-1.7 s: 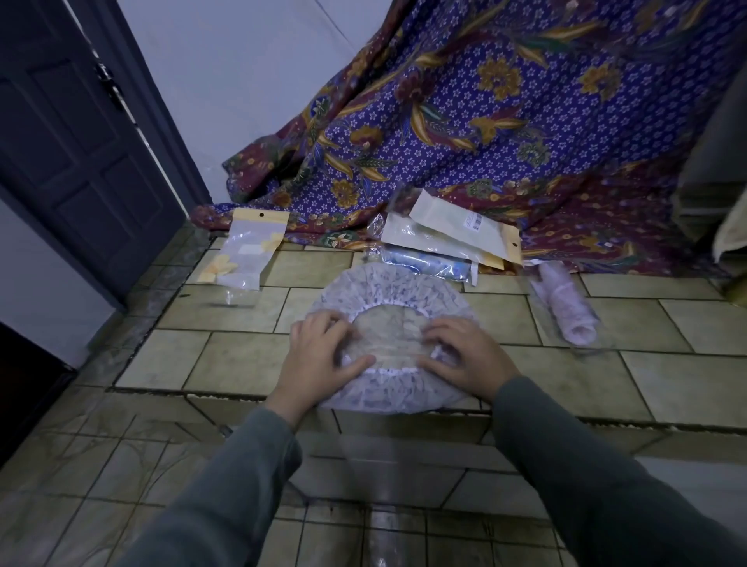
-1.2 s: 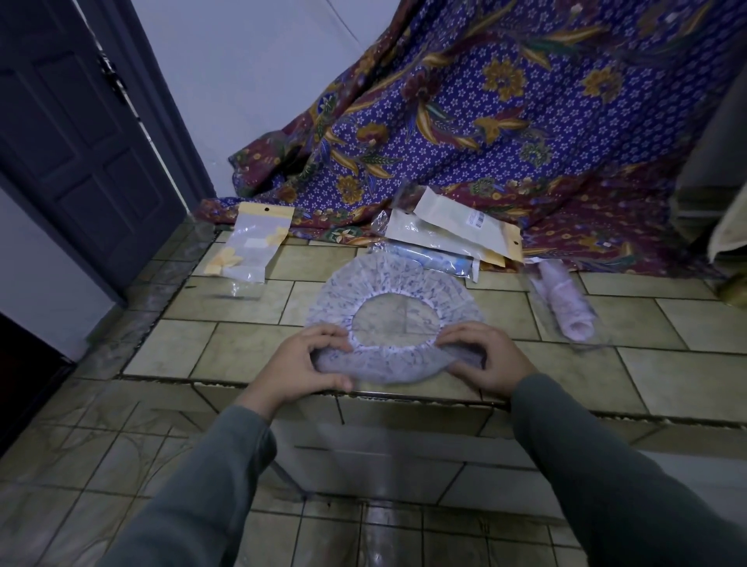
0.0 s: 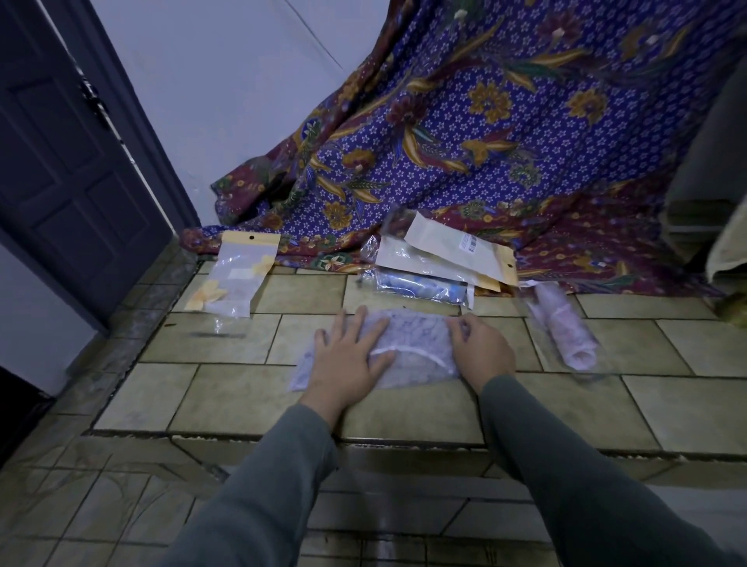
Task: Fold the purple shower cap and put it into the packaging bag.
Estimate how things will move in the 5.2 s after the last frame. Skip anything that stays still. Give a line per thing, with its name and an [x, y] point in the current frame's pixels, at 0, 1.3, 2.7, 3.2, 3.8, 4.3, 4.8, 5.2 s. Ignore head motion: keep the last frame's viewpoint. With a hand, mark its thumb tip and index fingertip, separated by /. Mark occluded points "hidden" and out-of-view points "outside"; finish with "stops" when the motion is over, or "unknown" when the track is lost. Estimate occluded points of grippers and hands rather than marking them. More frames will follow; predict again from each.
purple patterned shower cap: [391, 348] [391, 345] [372, 371] [343, 328] [337, 327] stops
left hand: [392, 347]/[385, 315] [399, 340]/[392, 310] [347, 338]/[331, 351] [342, 344]/[330, 335] [378, 403]/[367, 381] [361, 372]/[354, 378] [361, 375]/[365, 370] [371, 384]/[362, 372]
right hand: [454, 316]/[456, 326] [399, 317]/[397, 305] [387, 297]/[355, 271] [381, 380]/[362, 376] [383, 373]/[383, 375] [385, 353]/[385, 352] [387, 357]/[388, 365] [383, 364]/[383, 365]

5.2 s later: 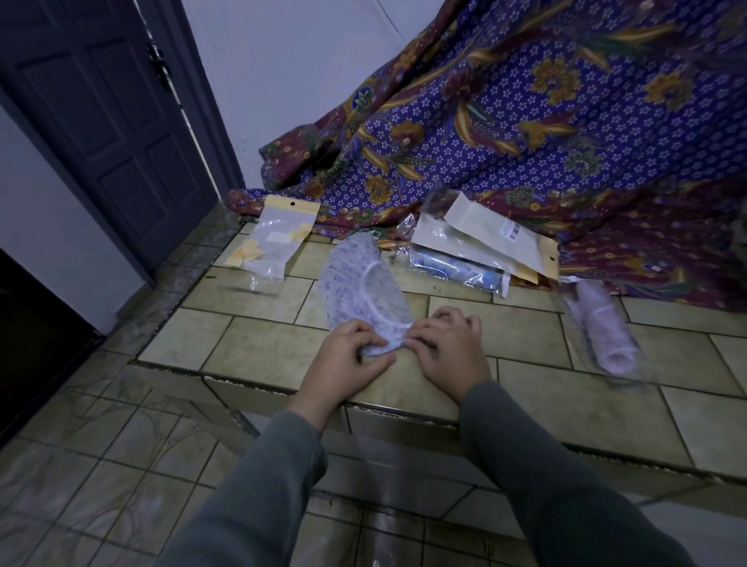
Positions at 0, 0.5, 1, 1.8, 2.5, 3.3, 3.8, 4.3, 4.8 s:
left hand: [393, 357]/[385, 344] [377, 337]/[374, 342] [365, 328]/[360, 333] [371, 350]/[365, 336] [353, 331]/[349, 328] [361, 348]/[356, 333] [361, 336]/[357, 341] [364, 330]/[359, 327] [363, 344]/[365, 326]
right hand: [407, 339]/[407, 341] [404, 327]/[408, 333] [401, 313]/[402, 316] [394, 340]/[400, 327] [397, 319]/[401, 326] [385, 341]/[394, 327] [392, 328]/[404, 334] [395, 318]/[408, 321] [395, 339]/[401, 327]

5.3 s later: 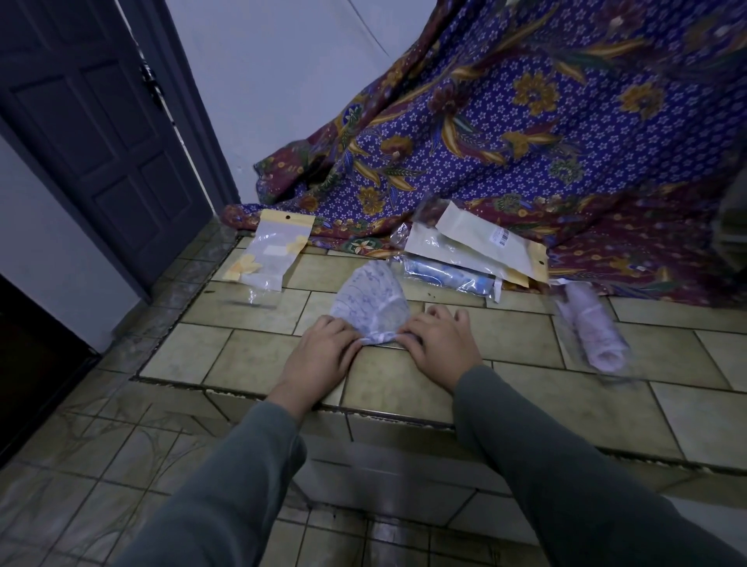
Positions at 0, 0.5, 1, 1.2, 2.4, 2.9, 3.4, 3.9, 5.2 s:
purple patterned shower cap: [371, 305] [376, 309] [375, 309] [375, 308] [386, 308] [389, 321] [389, 319] [396, 319] [396, 317]
left hand: [364, 340]/[358, 343] [355, 337]/[355, 336] [362, 353]/[355, 334] [358, 343]/[355, 336] [373, 337]/[368, 326] [372, 340]/[367, 340] [366, 321]/[366, 319] [379, 332]/[378, 321] [385, 313]/[382, 317]
right hand: [396, 331]/[401, 333] [398, 323]/[403, 326] [389, 337]/[395, 325] [394, 327]/[395, 323] [400, 325]/[399, 313] [406, 334]/[406, 331] [407, 312]/[408, 304] [406, 329]/[406, 323] [407, 306]/[412, 308]

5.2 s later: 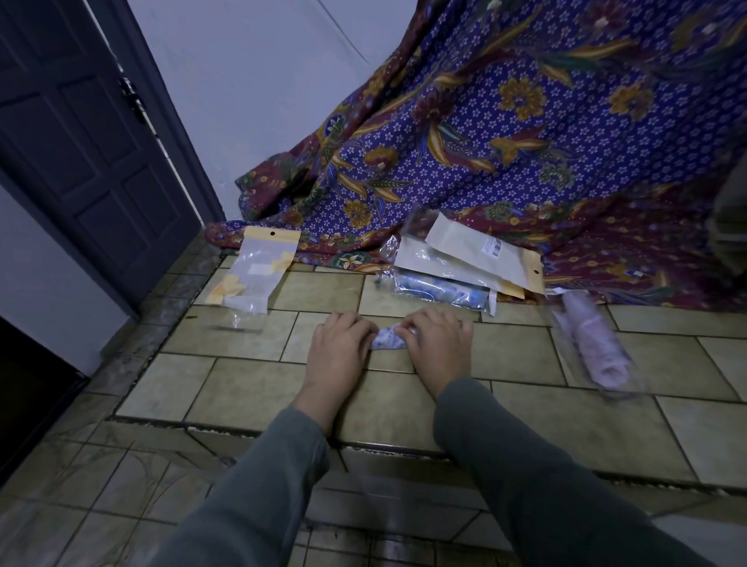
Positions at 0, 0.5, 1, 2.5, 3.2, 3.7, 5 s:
purple patterned shower cap: [388, 338] [388, 335] [391, 342] [225, 284] [239, 228] [377, 340] [359, 340]
clear packaging bag with yellow header and flowers: [254, 271] [254, 271] [254, 271] [259, 265] [301, 269] [424, 376] [455, 358]
left hand: [376, 334]/[374, 337] [379, 335]/[373, 336] [381, 340]/[374, 336] [217, 295]/[213, 302] [238, 236]/[238, 241] [388, 329]/[388, 340] [361, 335]/[347, 352]
right hand: [399, 325]/[405, 326] [395, 328]/[399, 325] [407, 332]/[407, 332] [252, 310]/[260, 298] [311, 205]/[324, 243] [425, 292]/[418, 310] [409, 336]/[414, 330]

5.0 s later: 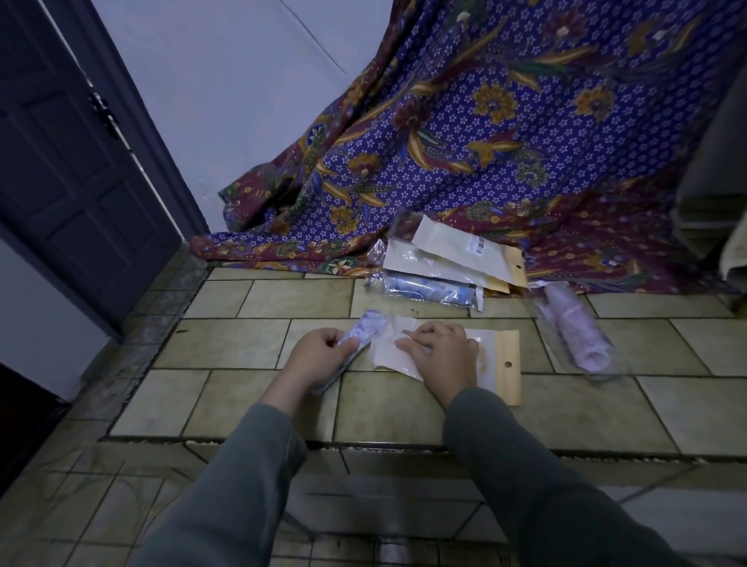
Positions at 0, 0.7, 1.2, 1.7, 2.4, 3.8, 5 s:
purple patterned shower cap: [354, 343] [366, 347] [375, 343] [377, 347] hidden hidden [413, 287]
clear packaging bag with yellow header and flowers: [447, 354] [456, 358] [456, 357] [463, 361] [462, 359] [440, 378] [412, 287]
left hand: [355, 338]/[342, 355] [361, 333]/[361, 326] [371, 341]/[371, 341] [367, 335]/[352, 339] [396, 320]/[384, 311] [383, 330]/[410, 314] [373, 298]/[378, 283]
right hand: [402, 336]/[406, 330] [418, 334]/[411, 326] [406, 346]/[402, 334] [410, 347]/[413, 329] [417, 337]/[422, 317] [440, 322]/[436, 312] [443, 263]/[414, 291]

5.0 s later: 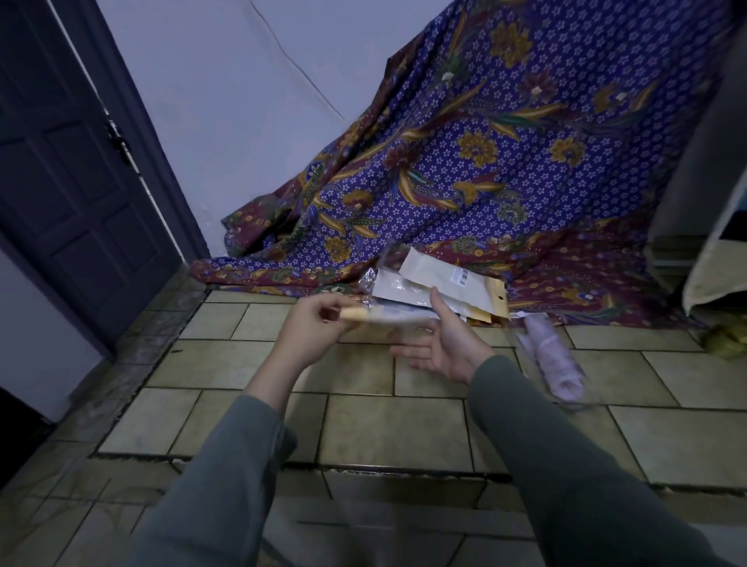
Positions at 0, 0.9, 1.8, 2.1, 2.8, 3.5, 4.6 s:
purple patterned shower cap: [397, 314] [372, 330] [340, 334] [333, 335] hidden hidden hidden
clear packaging bag with yellow header and flowers: [391, 314] [370, 333] [336, 328] [322, 336] stops
white packaging bag with yellow header and barcode: [453, 282] [453, 282] [453, 282] [455, 283] [427, 292] [409, 370] [417, 382]
left hand: [359, 323]/[364, 310] [359, 351]/[357, 354] [346, 351]/[325, 333] [339, 350]/[317, 334] [366, 316]/[350, 303] [380, 326]/[374, 291] [364, 351]/[392, 336]
right hand: [425, 293]/[399, 318] [392, 346]/[385, 340] [409, 307]/[405, 301] [430, 300]/[431, 280] [425, 289]/[423, 282] [402, 319]/[409, 292] [435, 323]/[427, 323]

